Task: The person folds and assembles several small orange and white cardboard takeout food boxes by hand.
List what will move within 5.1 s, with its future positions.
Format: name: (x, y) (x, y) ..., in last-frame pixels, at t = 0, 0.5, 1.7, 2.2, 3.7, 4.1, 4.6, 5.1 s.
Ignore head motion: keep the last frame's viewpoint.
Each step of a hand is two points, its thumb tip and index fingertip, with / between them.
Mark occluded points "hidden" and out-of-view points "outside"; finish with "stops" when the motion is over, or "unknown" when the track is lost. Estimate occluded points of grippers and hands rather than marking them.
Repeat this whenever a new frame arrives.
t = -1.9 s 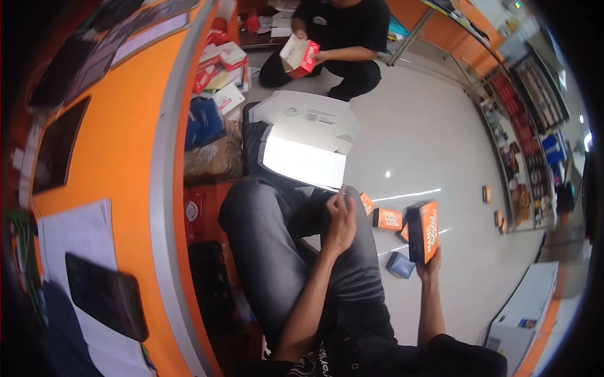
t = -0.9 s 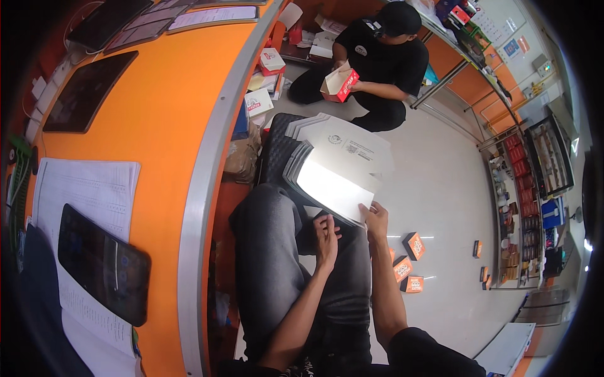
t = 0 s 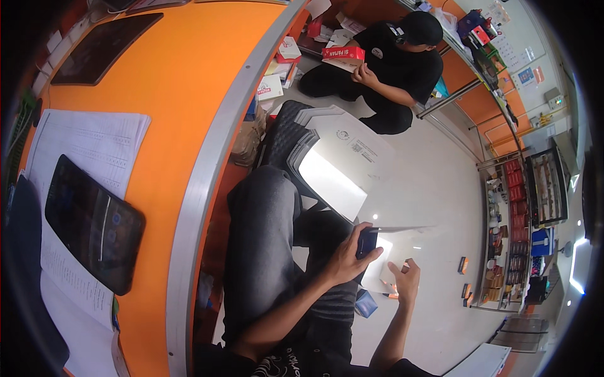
orange and blue takeout box with white interior: (382, 247) (367, 237) (358, 245) (364, 239) (397, 234) (393, 248) (384, 247) (374, 240)
left hand: (382, 250)/(368, 222) (371, 276)/(345, 268) (375, 262)/(377, 261) (371, 256)/(370, 263) (369, 282)/(375, 272) (361, 276)/(360, 272) (369, 280)/(371, 272) (367, 283)/(365, 274)
right hand: (393, 265)/(397, 262) (387, 264)/(390, 260) (376, 293)/(387, 281) (355, 294)/(363, 279) (404, 253)/(401, 252) (396, 258)/(394, 252) (386, 276)/(389, 265) (383, 255)/(382, 261)

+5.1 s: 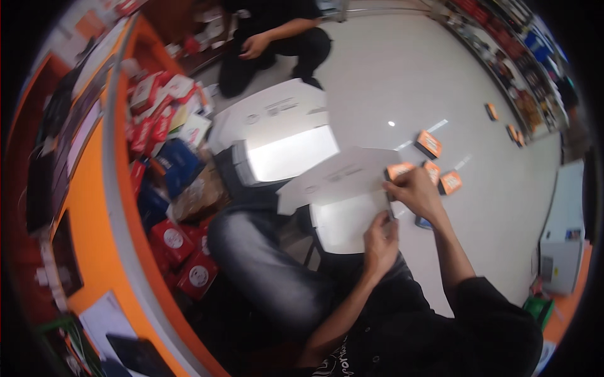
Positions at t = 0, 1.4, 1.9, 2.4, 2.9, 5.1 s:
orange and blue takeout box with white interior: (344, 200) (355, 214) (358, 208) (360, 213) (395, 155) (370, 251)
left hand: (394, 222)/(388, 212) (394, 225)/(393, 202) (401, 221)/(399, 202) (403, 218)/(400, 199) (353, 211)/(342, 194) (379, 233)/(370, 228)
right hand: (384, 189)/(391, 192) (392, 206)/(397, 209) (401, 204)/(406, 209) (396, 209)/(393, 198) (421, 174)/(405, 173) (400, 227)/(379, 219)

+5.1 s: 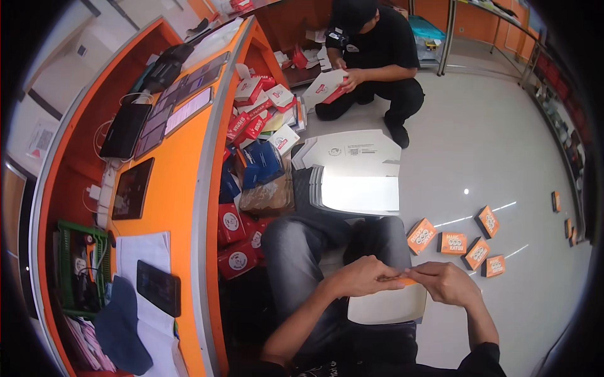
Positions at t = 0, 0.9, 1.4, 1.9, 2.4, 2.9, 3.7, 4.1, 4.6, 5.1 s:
orange and blue takeout box with white interior: (387, 297) (395, 286) (397, 303) (407, 310) (411, 311) (391, 312) (384, 306) stops
left hand: (401, 285)/(397, 279) (362, 298)/(367, 274) (394, 300)/(381, 280) (415, 271)/(412, 259) (415, 269)/(414, 256) (399, 272)/(399, 259) (378, 291)/(377, 273) (380, 298)/(374, 275) (380, 305)/(374, 285) (381, 306)/(372, 289)
right hand: (421, 287)/(406, 273) (444, 283)/(427, 267) (424, 282)/(425, 267) (420, 276)/(423, 261) (422, 263)/(420, 265) (417, 267)/(414, 254) (390, 303)/(382, 279) (391, 311)/(387, 286) (391, 317)/(382, 300) (390, 315)/(381, 295)

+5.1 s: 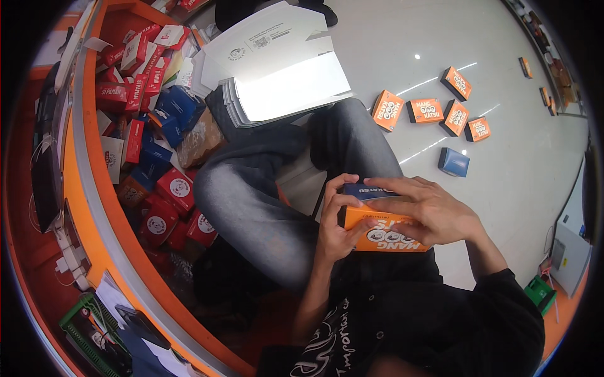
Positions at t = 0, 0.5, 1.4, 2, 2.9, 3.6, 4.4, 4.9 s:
orange and blue takeout box with white interior: (382, 221) (385, 224) (375, 169) (401, 164) (387, 159) (380, 175) (404, 183) (483, 96)
left hand: (379, 224)/(359, 204) (374, 211)/(361, 196) (365, 169)/(326, 127) (401, 197)/(363, 138) (402, 196)/(350, 134) (373, 185)/(338, 137) (367, 206)/(363, 156) (191, 363)/(156, 332)
right hand: (395, 232)/(374, 210) (385, 222)/(373, 197) (384, 156)/(395, 104) (379, 178)/(396, 114) (374, 171)/(374, 125) (368, 175)/(373, 116) (441, 148)/(428, 133) (435, 160)/(429, 155)

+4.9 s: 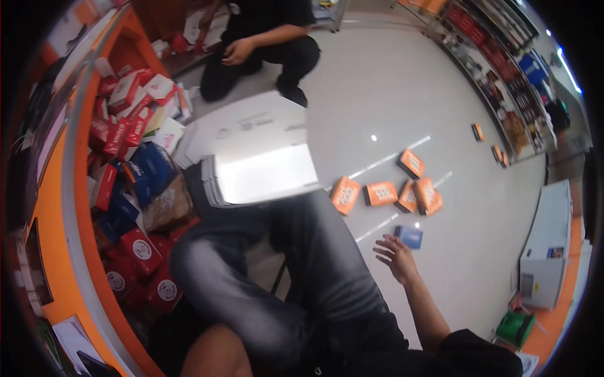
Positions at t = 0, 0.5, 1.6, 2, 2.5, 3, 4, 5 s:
unfolded white takeout box with blue flaps: (257, 149) (263, 145) (328, 162) (319, 228) (288, 237) (277, 244) (291, 242) (322, 227)
left hand: outside outside (325, 332)/(311, 290) (376, 224)/(365, 224) (354, 219)/(359, 222) (356, 223)/(363, 225) (378, 238)/(372, 230) (380, 247)/(381, 243)
right hand: (394, 238)/(388, 234) (309, 170)/(321, 158) (381, 192)/(376, 181) (378, 248)/(380, 237) (392, 247)/(406, 213) (369, 257)/(368, 238) (382, 240)/(370, 221) (406, 217)/(400, 206)

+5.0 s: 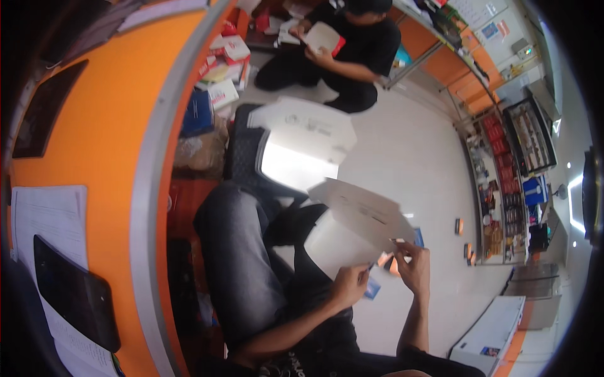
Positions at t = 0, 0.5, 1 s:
unfolded white takeout box with blue flaps: (354, 229) (338, 239) (339, 238)
right hand: (395, 253)/(392, 244) (377, 243)/(377, 249) (369, 254)/(370, 254)

